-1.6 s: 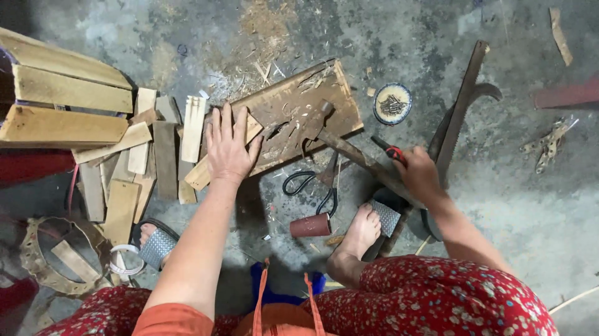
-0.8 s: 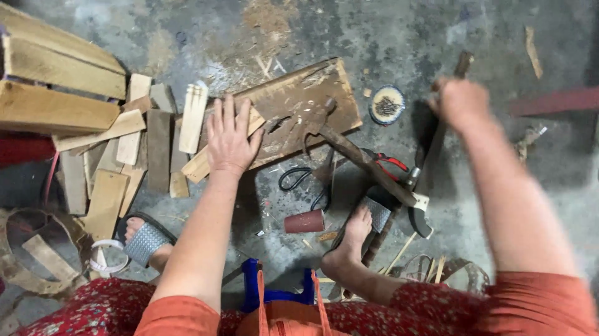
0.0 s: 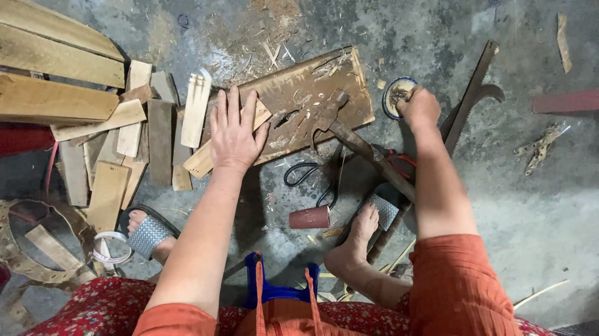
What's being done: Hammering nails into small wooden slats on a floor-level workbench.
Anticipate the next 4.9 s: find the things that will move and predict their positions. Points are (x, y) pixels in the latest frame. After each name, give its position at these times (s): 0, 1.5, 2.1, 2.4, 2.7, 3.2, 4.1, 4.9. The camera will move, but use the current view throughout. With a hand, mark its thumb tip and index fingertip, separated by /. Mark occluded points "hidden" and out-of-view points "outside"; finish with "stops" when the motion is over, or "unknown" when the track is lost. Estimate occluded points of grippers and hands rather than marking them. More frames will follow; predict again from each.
right hand: (402, 104)/(409, 102) (407, 100)/(413, 105) (416, 95)/(417, 97) (406, 107)/(401, 103) (412, 107)/(408, 100) (413, 107)/(406, 100) (413, 106)/(405, 101) (412, 96)/(409, 100)

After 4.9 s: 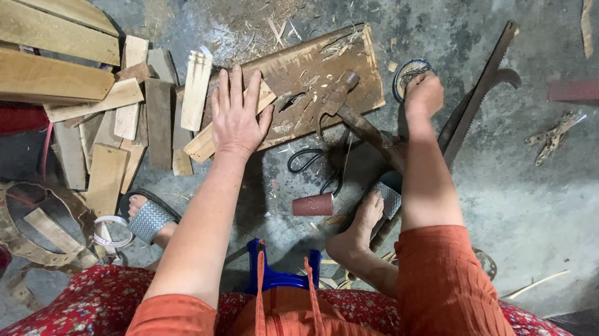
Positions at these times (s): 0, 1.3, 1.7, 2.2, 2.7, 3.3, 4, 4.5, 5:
claw hammer: (368, 132) (368, 132) (368, 132) (368, 132) (368, 132) (373, 130) (367, 117) (352, 117) (327, 116)
pale wooden slat piece: (230, 121) (231, 123) (233, 114) (226, 117) (226, 117) (223, 113) (220, 110) stops
left hand: (274, 104)/(258, 70) (273, 103)/(260, 71) (278, 99)/(268, 67) (298, 134)/(295, 123) (319, 147)/(319, 140) (268, 86)/(266, 85) (270, 85)/(267, 85) (269, 83)/(267, 83) (273, 88)/(271, 86)
right hand: (420, 80)/(417, 84) (432, 106)/(433, 110) (332, 137)/(335, 135) (318, 143)/(321, 144) (319, 146)/(327, 147) (358, 140)/(378, 119) (358, 133)/(373, 122) (345, 137)/(352, 120) (321, 137)/(325, 129)

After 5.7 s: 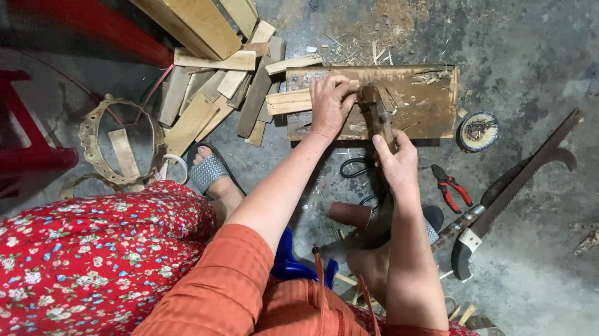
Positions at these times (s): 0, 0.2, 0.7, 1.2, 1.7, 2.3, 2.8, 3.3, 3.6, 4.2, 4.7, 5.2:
claw hammer: (382, 126) (384, 122) (381, 122) (387, 122) (372, 123) (374, 121) (377, 113) (381, 112) (382, 111) (394, 127) (396, 124) (388, 120)
left hand: (358, 98)/(358, 93) (359, 99)/(358, 95) (358, 99)/(354, 95) (347, 106)/(350, 79) (347, 106)/(349, 81) (347, 105)/(349, 80) (347, 108)/(346, 80) (348, 108)/(347, 80) (347, 108)/(347, 80) (345, 109)/(345, 83) (353, 109)/(354, 84) (353, 109)/(354, 83)
right hand: (378, 138)/(380, 136) (380, 136)/(382, 133) (375, 136)/(377, 134) (376, 137)/(383, 132) (369, 138)/(381, 130) (374, 135)/(383, 128) (375, 128)/(385, 120) (376, 128)/(385, 118) (377, 125)/(387, 116) (387, 137)/(392, 136) (388, 134)/(392, 132) (379, 132)/(389, 125)

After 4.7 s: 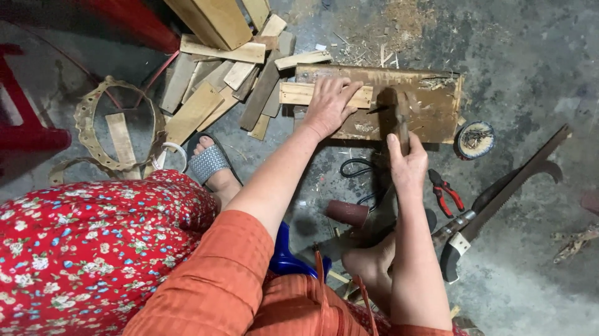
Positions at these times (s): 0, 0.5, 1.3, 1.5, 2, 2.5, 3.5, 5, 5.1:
claw hammer: (402, 129) (396, 125) (389, 122) (400, 127) (395, 134) (373, 138) (364, 138) (382, 123) (383, 118)
left hand: (357, 110)/(360, 84) (357, 109)/(361, 83) (356, 112)/(359, 87) (356, 113)/(359, 87) (354, 105)/(352, 79) (347, 106)/(352, 77) (334, 92)/(339, 66) stops
right hand: (391, 137)/(395, 135) (383, 135)/(393, 129) (379, 135)/(391, 133) (387, 136)/(392, 137) (384, 143)/(388, 146) (364, 150)/(372, 145) (355, 150)/(373, 140) (371, 136)/(375, 136) (374, 135)/(378, 136)

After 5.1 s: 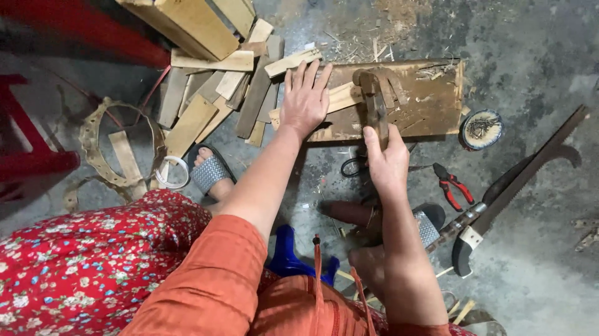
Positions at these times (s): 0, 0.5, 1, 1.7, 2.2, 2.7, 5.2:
claw hammer: (375, 114) (369, 121) (368, 132) (407, 136) (417, 154) (419, 141) (418, 145)
left hand: (326, 91)/(328, 64) (327, 88)/(328, 63) (327, 89)/(328, 61) (332, 93)/(340, 73) (331, 97)/(338, 73) (331, 93)/(334, 69) outside
right hand: (367, 133)/(372, 133) (362, 135)/(370, 136) (360, 147)/(370, 144) (398, 145)/(400, 149) (404, 157)/(426, 153) (410, 154)/(426, 153) (412, 156)/(426, 157)

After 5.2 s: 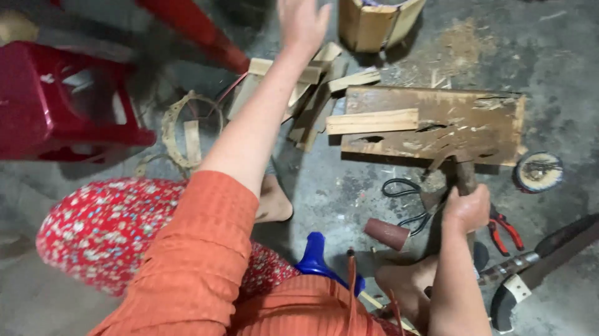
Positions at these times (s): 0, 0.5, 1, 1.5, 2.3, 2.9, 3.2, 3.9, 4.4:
claw hammer: (465, 179) (468, 172) (468, 174) (468, 175) (467, 179) (465, 179) (466, 179) (470, 156) (457, 153)
pale wooden slat piece: (373, 121) (373, 121) (373, 121) (373, 121) (373, 121) (397, 113) (394, 108) (389, 109) (388, 108)
long grey-brown slat: (314, 107) (315, 96) (307, 83) (330, 71) (302, 90) stops
short grey slat: (320, 106) (320, 106) (320, 106) (320, 106) (337, 85) (332, 94) stops
left hand: (327, 8)/outside (302, 124)/(294, 111) (277, 94)/(284, 106) (283, 90)/(296, 91) (345, 108)/(342, 85) (379, 118)/(391, 97) (415, 87)/(409, 68) (404, 93)/(407, 74) (398, 91)/(403, 74)
right hand: (456, 189)/(472, 193) (459, 180)/(474, 185) (458, 184)/(473, 188) (457, 184)/(471, 187) (455, 187)/(474, 190) (458, 189)/(472, 191) (457, 187)/(472, 190) (446, 165)/(463, 159) (442, 159)/(454, 151)

